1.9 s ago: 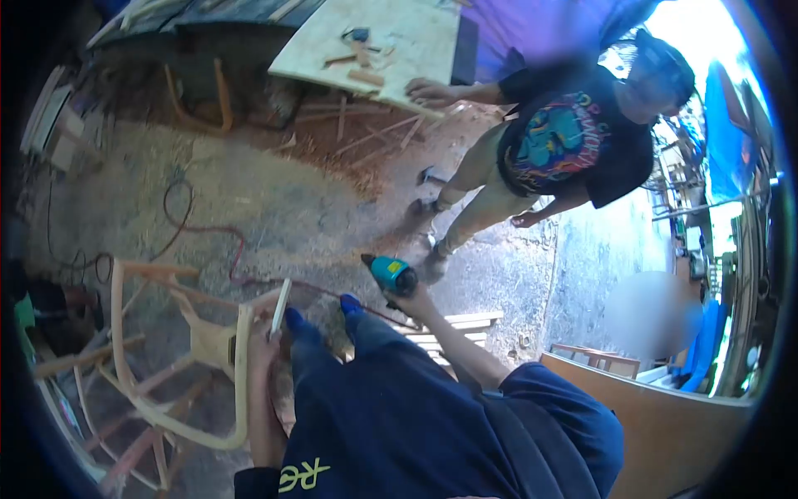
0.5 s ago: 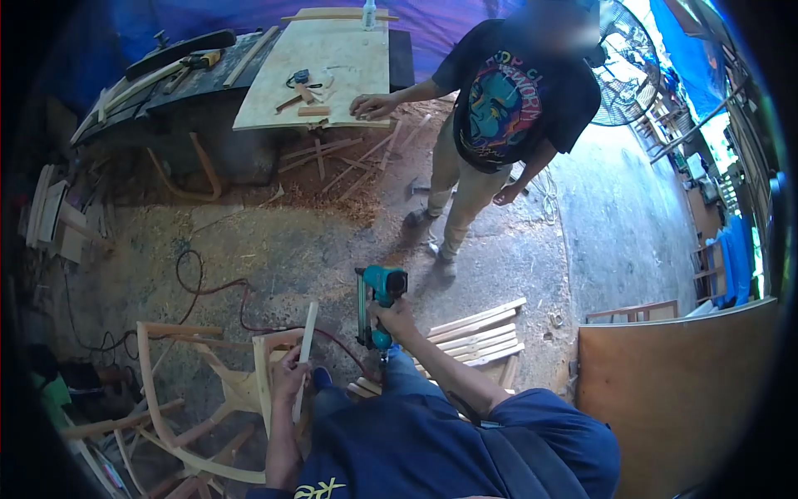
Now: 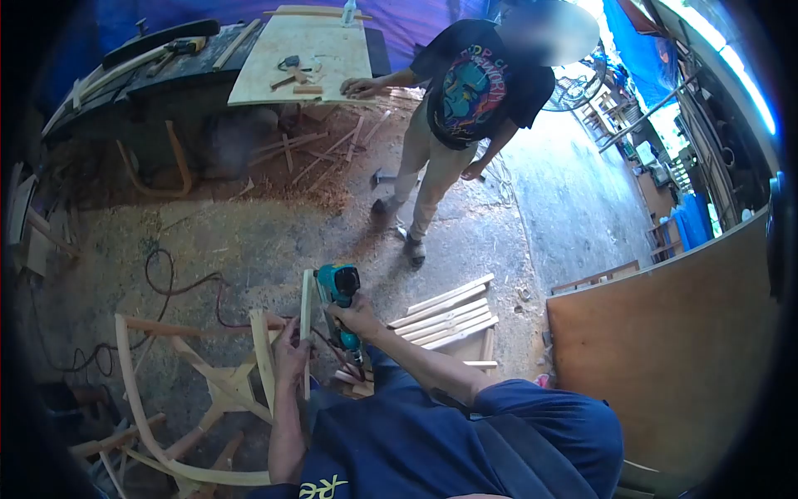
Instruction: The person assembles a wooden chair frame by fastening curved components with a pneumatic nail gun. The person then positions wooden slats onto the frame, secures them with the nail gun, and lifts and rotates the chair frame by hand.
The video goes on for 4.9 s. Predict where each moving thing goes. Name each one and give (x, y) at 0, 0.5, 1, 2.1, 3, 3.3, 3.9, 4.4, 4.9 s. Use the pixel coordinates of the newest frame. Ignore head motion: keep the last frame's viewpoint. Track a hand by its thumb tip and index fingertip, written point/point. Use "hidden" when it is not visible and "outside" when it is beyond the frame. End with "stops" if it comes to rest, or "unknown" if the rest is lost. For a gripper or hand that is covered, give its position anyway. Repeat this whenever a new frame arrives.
teal pneumatic nail gun: (338, 297) (332, 311) (313, 321) (299, 318) (292, 322) (292, 323) (295, 323) (320, 322) (313, 322)
thin wooden slat: (307, 327) (319, 335) (299, 352) (285, 343) (281, 349) (281, 362) (281, 348) (284, 342) (285, 340)
left hand: (309, 337)/(305, 318) (324, 341)/(315, 327) (287, 343)/(255, 335) (281, 333)/(257, 321) (285, 347)/(248, 315) (289, 350)/(251, 318) (287, 357)/(251, 325) stops
right hand: (329, 306)/(334, 310) (319, 321)/(322, 318) (302, 327)/(303, 327) (285, 324)/(289, 320) (279, 330)/(284, 329) (278, 330)/(283, 330) (283, 329)/(286, 328) (320, 318)/(316, 321) (312, 323)/(308, 326)

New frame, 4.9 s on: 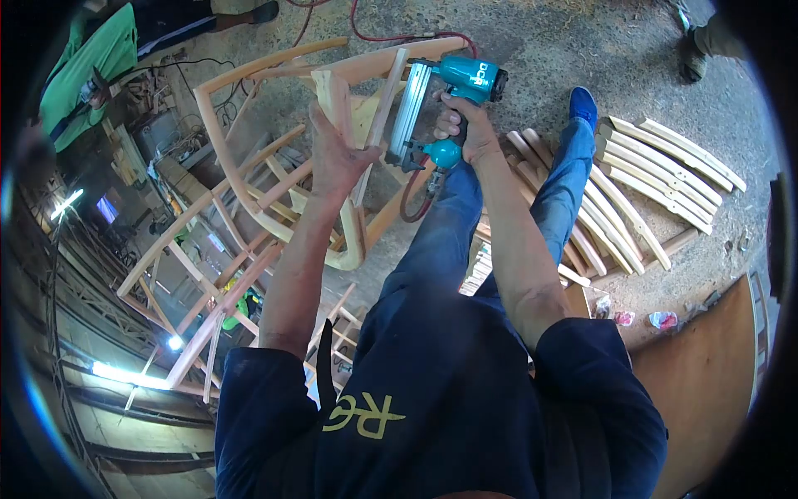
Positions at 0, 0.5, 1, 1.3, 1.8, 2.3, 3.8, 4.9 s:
teal pneumatic nail gun: (451, 95) (449, 93) (449, 90) (447, 88) (472, 102) (469, 132) (427, 204) hidden
wooden chair frame: (305, 143) (304, 145) (305, 143) (305, 142) (305, 145) (295, 148) (301, 144) (325, 136)
left hand: (377, 147)/(318, 103) (375, 147)/(312, 103) (376, 149)/(317, 106) (374, 148)/(317, 103) (378, 150)/(321, 101) (382, 145)/(325, 104) (378, 150)/(331, 121) (378, 152)/(323, 111)
right hand: (447, 97)/(441, 98) (442, 98)/(435, 99) (442, 92)/(436, 95) (444, 89)/(439, 93) (464, 113)/(461, 115) (457, 150)/(457, 144) (418, 233)/(413, 217) unknown

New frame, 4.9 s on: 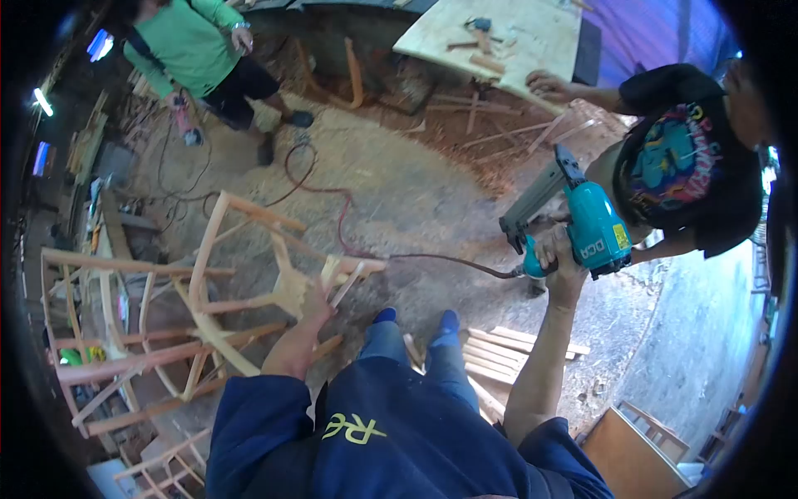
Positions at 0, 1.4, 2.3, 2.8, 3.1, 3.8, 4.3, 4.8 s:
teal pneumatic nail gun: (580, 222) (538, 58) hidden hidden hidden hidden hidden hidden
thin wooden slat: (345, 287) (334, 301) hidden hidden hidden hidden hidden hidden
wooden chair frame: (274, 289) (287, 294) (287, 294) (288, 293) (291, 293) (294, 294) (302, 296) (317, 308)
left hand: (337, 312)/(317, 275) (390, 326)/(355, 339) (355, 358)/(360, 361) (308, 338)/(310, 345) (296, 329)/(298, 341) (308, 322)/(311, 333) (334, 336)/(342, 343) (370, 373)/(378, 377)
right hand: (555, 228)/(555, 228) (532, 49)/(542, 44) (266, 221)/(264, 214) (211, 232)/(205, 223) (208, 242)/(208, 235) (220, 240)/(219, 236) (227, 239)/(227, 235) (229, 250)/(229, 244)

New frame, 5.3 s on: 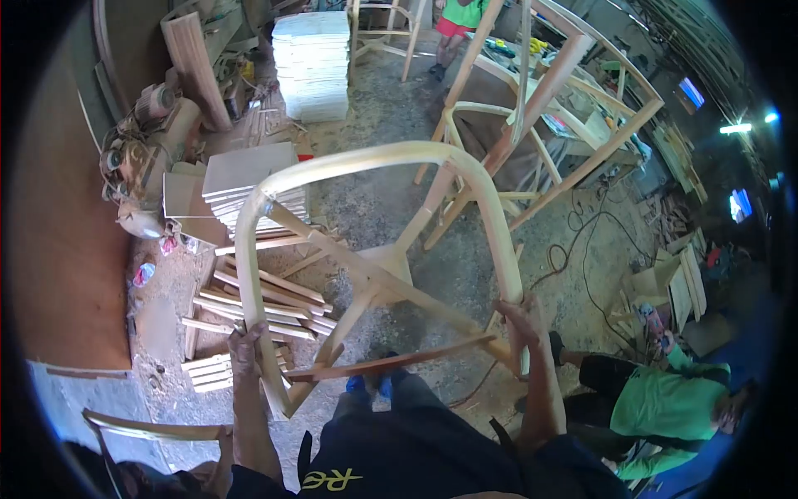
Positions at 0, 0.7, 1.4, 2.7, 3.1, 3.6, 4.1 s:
wooden chair frame: (380, 274) (389, 304) (387, 306) (363, 134) (374, 117) (389, 100) (395, 78)
left hand: (261, 327)/(259, 327) (278, 322)/(276, 321) (279, 324)/(276, 322) (270, 88)/(267, 96) (299, 63)/(295, 70) (329, 42)/(325, 48) (350, 16)/(348, 22)
right hand: (496, 305)/(501, 308) (498, 338)/(503, 340) (505, 327)/(509, 325) (431, 69)/(437, 74) (434, 62)/(437, 65) (437, 51)/(442, 54) (445, 26)/(449, 32)

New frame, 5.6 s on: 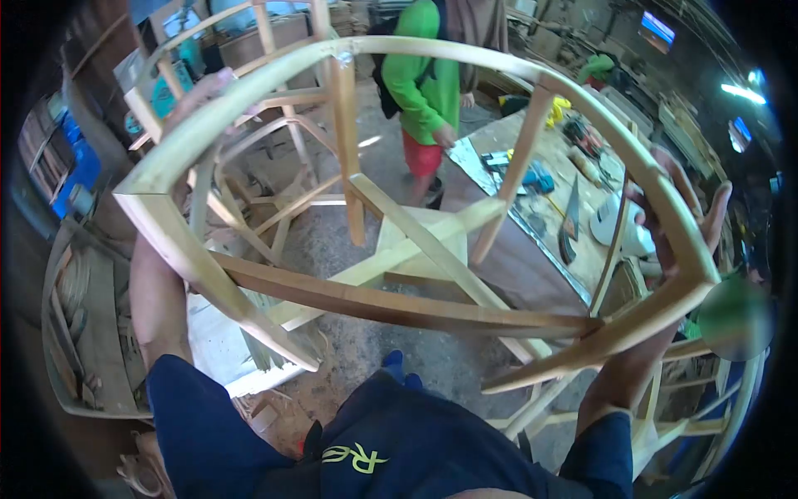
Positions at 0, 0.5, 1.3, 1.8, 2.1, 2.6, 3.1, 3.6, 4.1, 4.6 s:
wooden chair frame: (418, 243) (424, 212) (419, 157) (478, 86) (481, 48) (512, 81) hidden hidden hidden hidden
left hand: (221, 77)/(246, 97) (244, 7)/(264, 27) outside outside (252, 7)/outside (401, 310)/(401, 305) (432, 391)/(430, 386) (448, 473)/(450, 468) outside outside
right hand: (726, 184)/(655, 150) (708, 82)/(633, 77) (692, 39)/(666, 36) (654, 57)/(653, 63) (651, 138)/(651, 143) (436, 394)/(433, 401) (350, 481)/(351, 481) outside outside outside

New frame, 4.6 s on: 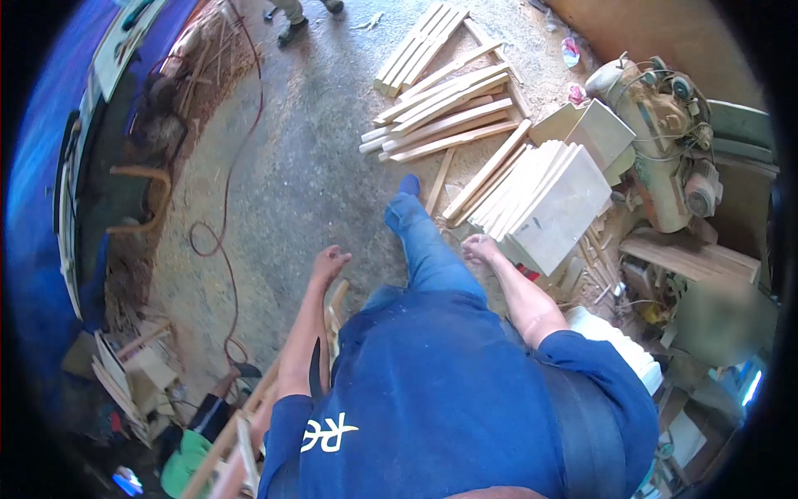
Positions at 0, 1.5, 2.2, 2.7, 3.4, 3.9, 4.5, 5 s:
curved wooden bar: (436, 99) (427, 98) (432, 91) (432, 83) (357, 50) outside outside outside
notched curved wooden bar: (435, 49) (435, 49) (440, 68) (435, 26) (200, 9) (74, 77) (59, 93) (72, 80)
left hand: (350, 255)/(337, 248) (392, 119)/(392, 115) (423, 97)/(419, 85) (408, 81)/(409, 76) (260, 117)/(253, 107) (139, 120)/(130, 126) (100, 117)/(92, 129) (107, 105)/(102, 117)
right hand: (462, 242)/(461, 245) (412, 98)/(408, 116) (397, 114)/(411, 121) (406, 103)/(416, 114) (383, 77)/(385, 77) (234, 9)/outside outside outside

